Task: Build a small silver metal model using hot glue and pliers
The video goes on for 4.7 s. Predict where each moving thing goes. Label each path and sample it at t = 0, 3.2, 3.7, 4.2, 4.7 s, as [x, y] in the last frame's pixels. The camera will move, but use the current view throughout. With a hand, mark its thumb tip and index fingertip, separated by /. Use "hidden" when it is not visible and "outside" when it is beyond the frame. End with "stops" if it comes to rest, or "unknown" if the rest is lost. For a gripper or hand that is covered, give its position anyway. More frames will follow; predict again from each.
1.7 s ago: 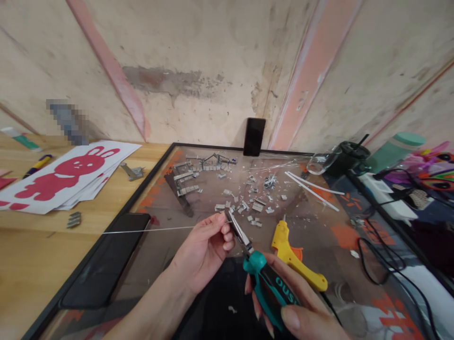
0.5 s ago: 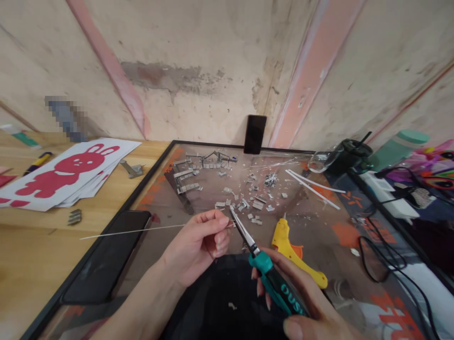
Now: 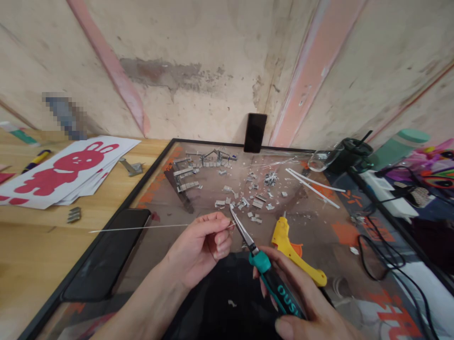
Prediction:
long thin silver wire: [162, 226] [176, 266] [201, 267] [209, 262] [201, 256]
left hand: [232, 221]/[221, 233] [234, 223]/[233, 235] [229, 223]/[236, 223] stops

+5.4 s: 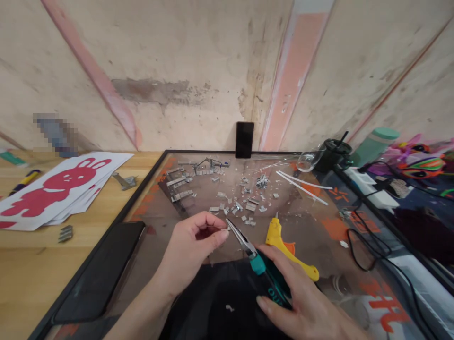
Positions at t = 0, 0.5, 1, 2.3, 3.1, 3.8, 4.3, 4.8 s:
long thin silver wire: [201, 242] [187, 271] [194, 279] [202, 287] [211, 272] [220, 243] [204, 282] [210, 282]
left hand: [228, 232]/[225, 229] [226, 231]/[218, 236] [232, 232]/[226, 235] [234, 230]/[226, 240] [233, 232]/[228, 235] [235, 236]/[235, 244] [233, 231]/[227, 239] [238, 233]/[229, 242]
right hand: [261, 302]/[253, 248] [280, 322]/[257, 254] [271, 319]/[254, 254] [270, 310]/[256, 250] [279, 305]/[261, 250] [269, 295]/[258, 250] [282, 300]/[261, 250] [276, 300]/[263, 251]

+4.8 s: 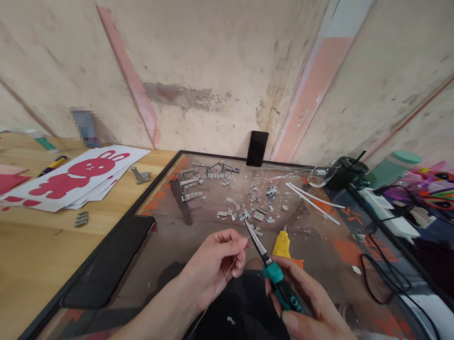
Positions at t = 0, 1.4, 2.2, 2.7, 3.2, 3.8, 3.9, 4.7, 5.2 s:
teal-handled needle-nose pliers: [275, 276] [273, 277] [271, 276] [271, 277] [268, 276] [270, 276] [270, 276] [273, 273] [285, 231]
long thin silver wire: [219, 286] [240, 264] [213, 276] [213, 279] [220, 279] [215, 280] [214, 278] [225, 253] [239, 207]
left hand: [249, 241]/[239, 248] [251, 251]/[252, 263] [239, 227]/[235, 236] [238, 229]/[236, 235] [241, 230]/[235, 242] [242, 229]/[235, 240] [242, 231]/[238, 238] [245, 232]/[242, 240] [256, 190]/[248, 197]
right hand: [287, 317]/[272, 262] [278, 278]/[265, 269] [283, 294]/[263, 268] [281, 294]/[262, 267] [268, 295]/[260, 264] [274, 288]/[263, 266] [274, 290]/[263, 266] [275, 283]/[264, 261] [289, 245]/[273, 218]

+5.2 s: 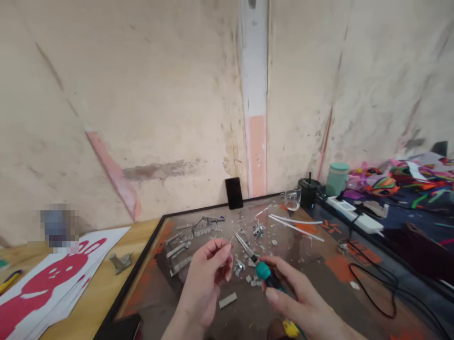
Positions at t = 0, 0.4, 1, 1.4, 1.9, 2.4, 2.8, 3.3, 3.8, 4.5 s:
teal-handled needle-nose pliers: [265, 274] [243, 266] [248, 268] [246, 265] [247, 271] [251, 273] [248, 267] [251, 269] stops
long thin silver wire: [223, 265] [204, 279] [207, 277] [217, 250] [202, 300] [202, 294] [213, 248] [203, 299] [207, 288] [211, 260]
left hand: [232, 244]/[229, 252] [213, 244]/[210, 254] [217, 247]/[212, 258] [219, 249]/[220, 257] [215, 245]/[210, 255] [216, 248]/[212, 260] [218, 246]/[217, 256] [216, 247]/[214, 256] [219, 248]/[218, 254] [220, 248]/[220, 259]
right hand: [267, 287]/[256, 263] [244, 278]/[236, 257] [249, 283]/[239, 259] [244, 274]/[239, 261] [249, 289]/[238, 263] [256, 288]/[240, 261] [250, 278]/[238, 263] [256, 288]/[240, 258] [259, 283]/[245, 256] [255, 283]/[243, 260]

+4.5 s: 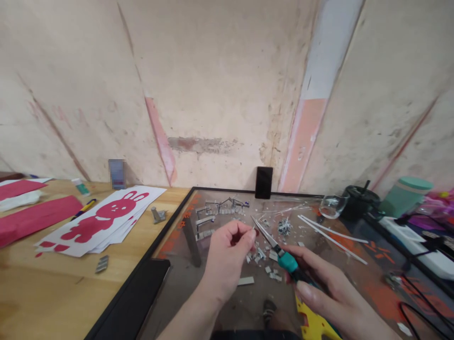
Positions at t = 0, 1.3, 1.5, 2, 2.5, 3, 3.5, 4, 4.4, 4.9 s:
teal-handled needle-nose pliers: [290, 264] [289, 262] [290, 266] [291, 265] [287, 264] [293, 264] [306, 269] [293, 267] [310, 274] [295, 266]
long thin silver wire: [245, 240] [243, 242] [226, 295] [233, 273] [226, 299] [229, 295] [226, 292] [233, 264] [233, 289] [244, 247]
left hand: [256, 231]/[254, 242] [253, 232]/[254, 241] [253, 228]/[252, 237] [256, 232]/[255, 242] [254, 228]/[253, 236] [254, 231]/[255, 237] [263, 239]/[257, 246] [258, 235]/[252, 245] [268, 248]/[264, 256] [261, 242]/[256, 250]
right hand: [293, 280]/[276, 251] [295, 269]/[274, 253] [299, 283]/[277, 253] [293, 281]/[278, 252] [293, 277]/[275, 253] [296, 285]/[279, 251] [310, 295]/[291, 250] [291, 292]/[280, 250] [320, 303]/[291, 255] [294, 289]/[284, 250]

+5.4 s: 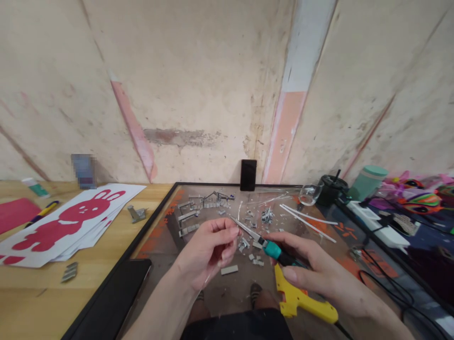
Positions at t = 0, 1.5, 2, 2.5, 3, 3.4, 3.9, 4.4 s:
teal-handled needle-nose pliers: [275, 251] [278, 252] [276, 249] [284, 243] [282, 254] [278, 255] [276, 251] [276, 250]
long thin silver wire: [206, 280] [202, 286] [198, 286] [204, 253] [200, 245] [207, 244] [215, 254] [218, 252]
left hand: [242, 229]/[233, 236] [239, 226]/[231, 233] [239, 226]/[236, 229] [234, 219]/[230, 220] [231, 224]/[226, 229] [237, 225]/[231, 231] [235, 219]/[228, 226] [236, 220]/[230, 227]
right hand: [282, 270]/[264, 240] [280, 271]/[266, 236] [276, 263]/[267, 232] [292, 258]/[271, 232] [304, 271]/[267, 245] [279, 279]/[267, 237] [275, 271]/[266, 235] [273, 272]/[265, 233]

